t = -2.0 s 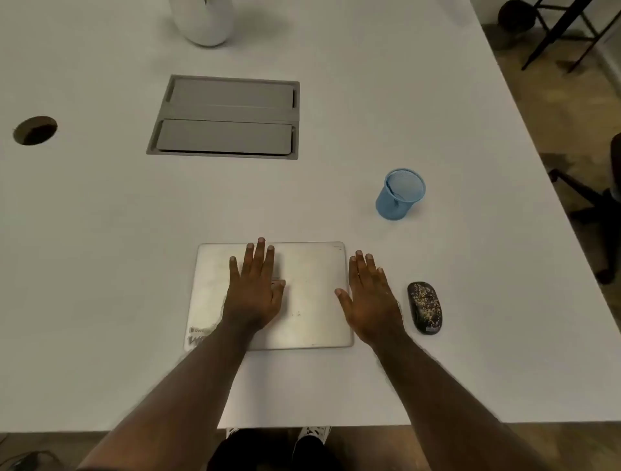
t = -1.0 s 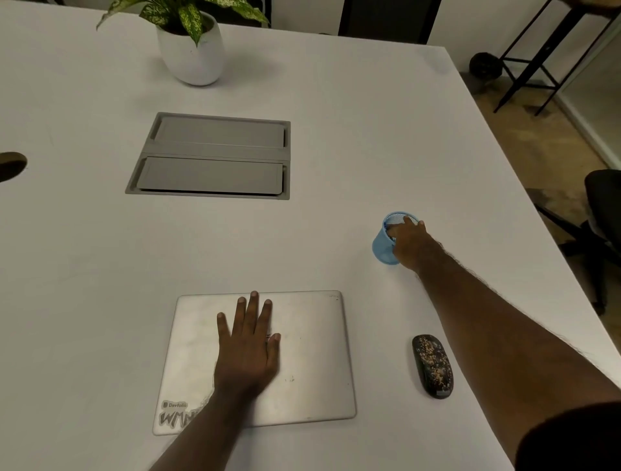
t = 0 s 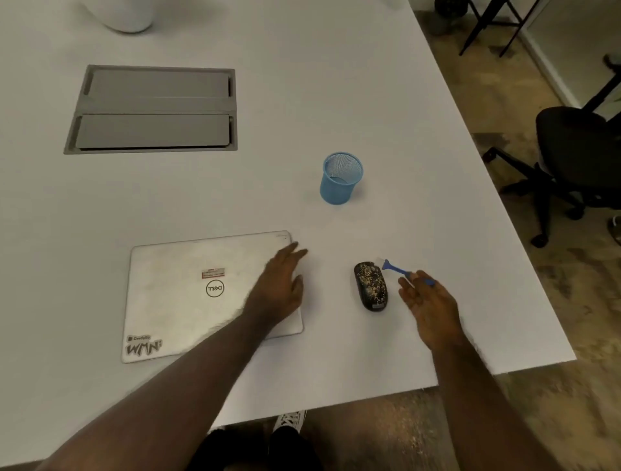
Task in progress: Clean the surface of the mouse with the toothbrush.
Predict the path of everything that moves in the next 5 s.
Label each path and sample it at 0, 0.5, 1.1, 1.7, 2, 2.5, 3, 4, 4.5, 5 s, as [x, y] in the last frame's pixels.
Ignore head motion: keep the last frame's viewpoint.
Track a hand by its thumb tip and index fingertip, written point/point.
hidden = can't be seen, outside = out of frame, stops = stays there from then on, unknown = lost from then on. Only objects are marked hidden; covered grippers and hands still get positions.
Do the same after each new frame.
black computer mouse: [371, 286] [371, 285] [377, 287] [414, 339] [442, 394] outside outside outside outside outside
small blue toothbrush: [405, 273] [403, 278] [404, 287] [460, 353] [508, 444] outside outside outside outside outside
left hand: [297, 278]/[303, 251] [358, 294]/[363, 288] [369, 294]/[378, 286] [405, 350]/[426, 341] [429, 410]/[457, 388] outside outside outside outside outside
right hand: [413, 278]/[415, 273] [403, 285]/[403, 281] [405, 294]/[406, 289] [460, 363]/[462, 357] [499, 447]/[507, 448] outside outside outside outside outside

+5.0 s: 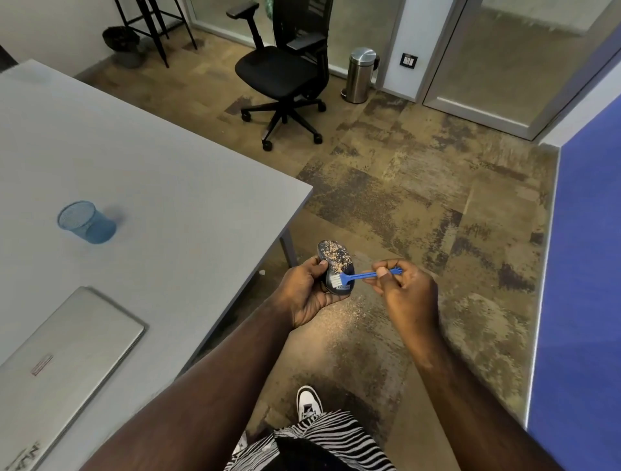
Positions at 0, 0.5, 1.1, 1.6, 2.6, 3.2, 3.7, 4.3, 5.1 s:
black computer mouse: [336, 266] [339, 272] [340, 273] [342, 276] [347, 276] [348, 281] [350, 285] [346, 280] [345, 276]
small blue toothbrush: [366, 276] [379, 266] [385, 259] [382, 259] [392, 253] [382, 258] [388, 251] [372, 272] [389, 260]
left hand: [324, 266]/[337, 258] [327, 271]/[339, 263] [327, 272]/[339, 263] [331, 275]/[344, 265] [337, 270]/[351, 265] [340, 272]/[356, 269] [342, 278]/[358, 276] [337, 274]/[354, 272] [334, 270]/[352, 264]
right hand: [379, 269]/[374, 266] [391, 261]/[386, 259] [396, 253]/[390, 251] [395, 254]/[389, 250] [404, 251]/[395, 248] [396, 251]/[390, 249] [399, 244]/[393, 244] [381, 260]/[374, 259] [402, 253]/[394, 251]

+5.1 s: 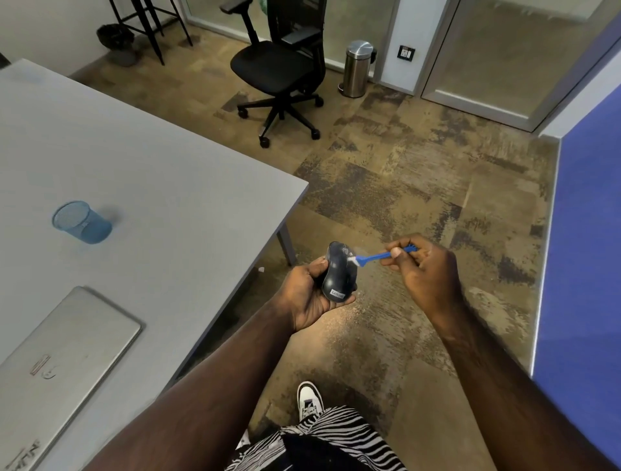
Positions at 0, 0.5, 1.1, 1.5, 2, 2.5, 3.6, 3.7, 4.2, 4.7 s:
small blue toothbrush: [381, 255] [391, 248] [379, 264] [383, 252] [366, 278] [367, 271] [381, 244] [374, 252] [375, 249] [373, 246]
right hand: [395, 248]/[387, 246] [403, 242]/[397, 239] [392, 251]/[385, 252] [394, 246]/[387, 245] [380, 268]/[371, 264] [381, 267]/[373, 265] [392, 241]/[383, 236] [388, 243]/[380, 240] stops

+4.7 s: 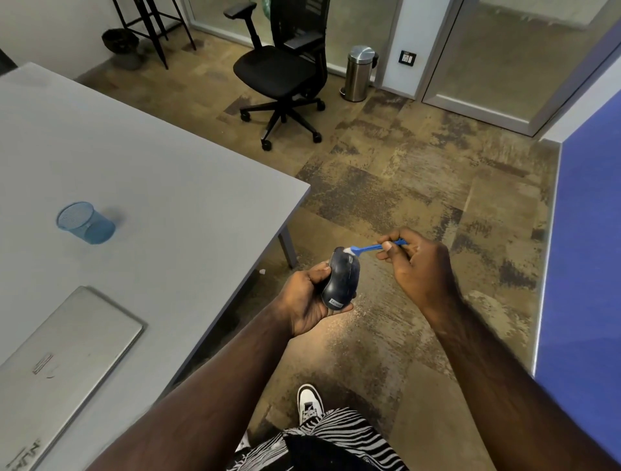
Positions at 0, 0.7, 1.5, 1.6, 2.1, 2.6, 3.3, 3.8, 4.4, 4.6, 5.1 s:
black computer mouse: [342, 279] [335, 277] [333, 271] [332, 269] [329, 269] [330, 277] [323, 274] [320, 273] [323, 271] stops
small blue toothbrush: [375, 247] [368, 253] [364, 262] [357, 284] [363, 274] [368, 257] [366, 267] [362, 266] [353, 277] [347, 286] [345, 273]
left hand: [329, 271]/[347, 265] [323, 272]/[339, 261] [321, 268]/[335, 256] [320, 266]/[334, 256] [313, 269]/[335, 262] [316, 276]/[345, 269] [310, 276]/[329, 265] [306, 274]/[327, 264] [308, 270]/[327, 260] [309, 267]/[326, 257] [310, 266]/[328, 257]
right hand: [387, 241]/[379, 240] [381, 246]/[371, 242] [377, 258]/[369, 252] [369, 272]/[362, 272] [377, 264]/[371, 265] [385, 250]/[377, 246] [380, 256]/[373, 253] [379, 257]/[370, 254] [368, 266]/[361, 265] [361, 277]/[353, 276] [364, 271]/[352, 265]

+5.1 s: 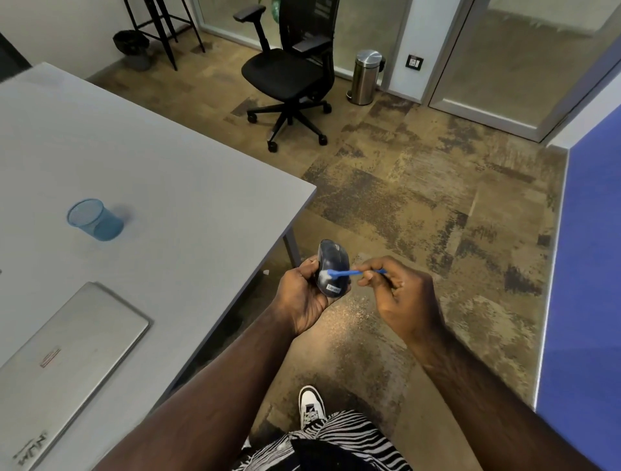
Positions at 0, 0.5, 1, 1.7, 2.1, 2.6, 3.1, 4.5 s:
small blue toothbrush: [352, 273] [371, 255] [369, 246] [373, 258] [379, 252] [369, 260] [375, 256] [351, 265]
right hand: [370, 271]/[360, 265] [388, 256]/[381, 245] [382, 243]/[373, 238] [388, 251]/[380, 248] [394, 251]/[386, 241] [384, 252]/[376, 246] [391, 254]/[383, 246] [368, 255]/[361, 252]

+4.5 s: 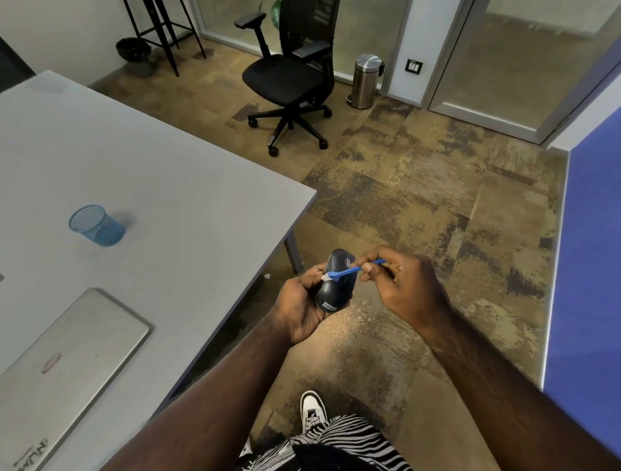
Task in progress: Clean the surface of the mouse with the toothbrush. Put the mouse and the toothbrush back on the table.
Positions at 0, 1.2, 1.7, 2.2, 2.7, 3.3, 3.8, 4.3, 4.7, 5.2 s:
black computer mouse: [337, 281] [327, 276] [308, 268] [262, 265] [198, 273] [169, 256] [172, 261] stops
small blue toothbrush: [350, 270] [367, 270] [381, 223] [293, 236] [217, 244] [171, 232] [175, 241] [175, 242] [153, 227] [88, 208]
left hand: [323, 279]/[338, 267] [315, 274]/[330, 263] [295, 263]/[318, 259] [258, 267]/[265, 256] [194, 278]/[194, 271] [161, 259]/[165, 259] [168, 261]/[167, 267] [169, 259]/[162, 268] [116, 279]/[110, 276] [57, 336]/[45, 332]
right hand: [368, 260]/[361, 257] [380, 256]/[373, 253] [394, 224]/[386, 219] [308, 244]/[305, 247] [227, 260]/[217, 260] [180, 239]/[177, 242] [185, 245]/[186, 249] [186, 246]/[187, 250] [165, 227]/[164, 226] [88, 199]/[95, 200]

